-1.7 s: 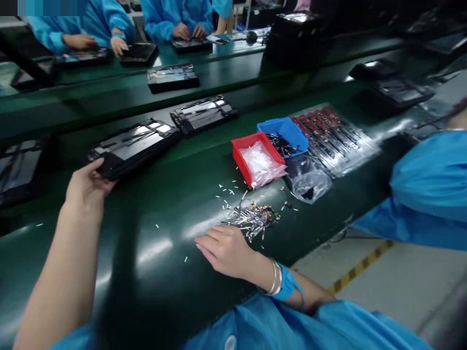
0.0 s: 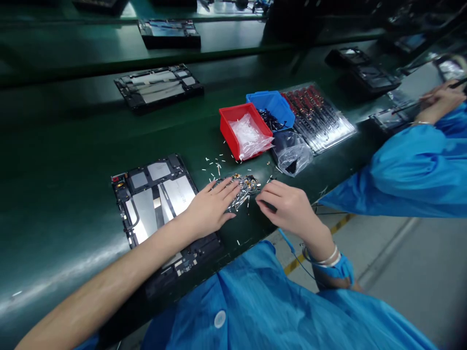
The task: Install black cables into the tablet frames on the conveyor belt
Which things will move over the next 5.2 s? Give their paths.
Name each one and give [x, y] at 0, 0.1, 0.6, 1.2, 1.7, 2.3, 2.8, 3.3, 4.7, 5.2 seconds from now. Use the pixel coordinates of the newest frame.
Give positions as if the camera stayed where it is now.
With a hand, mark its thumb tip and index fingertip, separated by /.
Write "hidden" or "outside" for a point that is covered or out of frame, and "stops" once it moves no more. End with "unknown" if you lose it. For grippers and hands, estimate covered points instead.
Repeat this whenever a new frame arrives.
black tablet frame with silver panels: [158, 87] [158, 87] [158, 87] [158, 87] [158, 87] [158, 87] [158, 87] [112, 90] [189, 211] [189, 211]
thin black cable: hidden hidden [249, 192] [225, 167] [220, 168] [210, 168] [217, 154] [227, 143] [135, 221] [139, 218]
left hand: [234, 212]/[243, 189] [232, 209]/[245, 189] [227, 188]/[236, 188] [218, 178]/[231, 176] [214, 176]/[226, 169] [210, 174]/[218, 147] [173, 139]/[169, 123] [67, 80]/[79, 87] [119, 280]/[118, 259] [142, 259]/[137, 237]
right hand: [262, 197]/[259, 204] [269, 197]/[265, 203] [257, 191]/[253, 199] [227, 171]/[222, 175] [232, 155]/[226, 158] [217, 161]/[213, 168] [221, 155]/[210, 158] [233, 148]/[222, 143] [132, 211]/[130, 201] [133, 206]/[135, 200]

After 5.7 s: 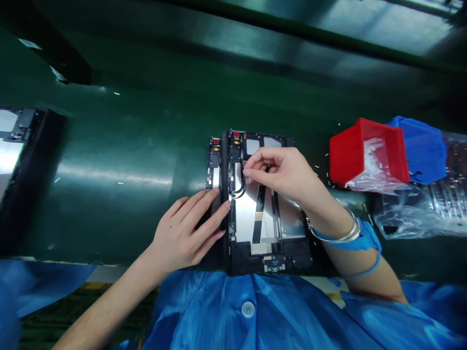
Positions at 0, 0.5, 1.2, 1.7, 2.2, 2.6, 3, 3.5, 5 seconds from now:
black tablet frame with silver panels: [266, 202] [266, 202] [266, 202] [266, 202] [266, 202] [261, 205] [286, 137] hidden hidden
thin black cable: [243, 188] [244, 186] [244, 183] [244, 177] [242, 189] [245, 182] [271, 101] hidden hidden
left hand: [218, 226]/[228, 204] [235, 226]/[237, 197] [237, 228]/[241, 197] [238, 228]/[239, 202] [243, 202]/[249, 178] [232, 247]/[236, 206] [225, 171]/[243, 138] unknown
right hand: [242, 173]/[245, 175] [243, 175]/[249, 176] [245, 172]/[248, 174] [246, 172]/[247, 175] [299, 182]/[295, 183] [292, 215]/[293, 220] [410, 212]/[379, 191] [340, 223]/[331, 227] [368, 208]/[349, 201]

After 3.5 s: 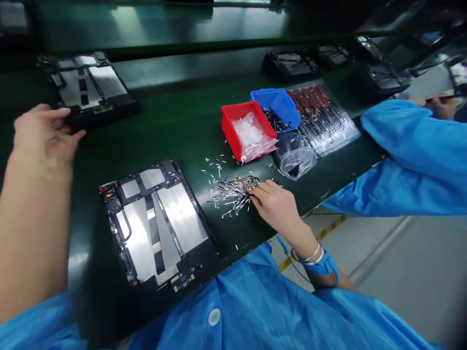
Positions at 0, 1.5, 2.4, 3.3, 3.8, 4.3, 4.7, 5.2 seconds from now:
thin black cable: hidden [217, 187] [203, 179] [201, 173] [209, 174] [200, 177] [202, 179] [199, 175]
right hand: [253, 193]/[251, 198] [229, 183]/[218, 185] [209, 183]/[208, 186] [202, 174]/[202, 178] [220, 161]/[222, 168] [200, 182]/[195, 182] [250, 140]/[242, 139] [204, 173]/[197, 176]

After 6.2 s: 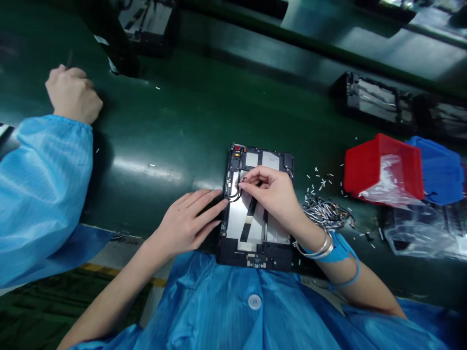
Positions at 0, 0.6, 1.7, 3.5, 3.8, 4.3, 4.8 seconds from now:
thin black cable: [238, 194] [239, 192] [245, 174] hidden hidden hidden hidden
thin black cable: hidden hidden hidden hidden [300, 197] [333, 198] [327, 198]
left hand: [215, 218]/[227, 203] [230, 230]/[240, 203] [242, 228]/[242, 199] [256, 95]/[261, 81] [302, 153]/[307, 149] [342, 187]/[325, 197] [339, 187]/[320, 200]
right hand: [240, 185]/[242, 183] [241, 182]/[244, 184] [257, 172]/[256, 164] [312, 213]/[302, 217] [311, 209]/[305, 214] [334, 203]/[336, 204] [325, 204]/[330, 205]

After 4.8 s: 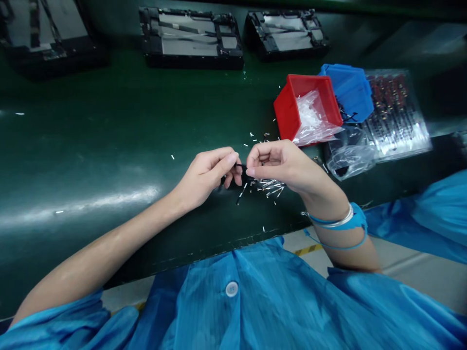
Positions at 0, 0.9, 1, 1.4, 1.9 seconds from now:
thin black cable: [243, 169] [256, 159] [253, 157] [243, 159] [236, 161]
left hand: [245, 155]/[240, 174] [248, 172]/[247, 176] [247, 172]/[247, 175] [242, 167]/[249, 163] [238, 164]/[241, 140]
right hand: [243, 176]/[250, 173] [254, 150]/[263, 153] [252, 149]/[259, 150] [250, 154]/[244, 160] [243, 160]/[237, 163]

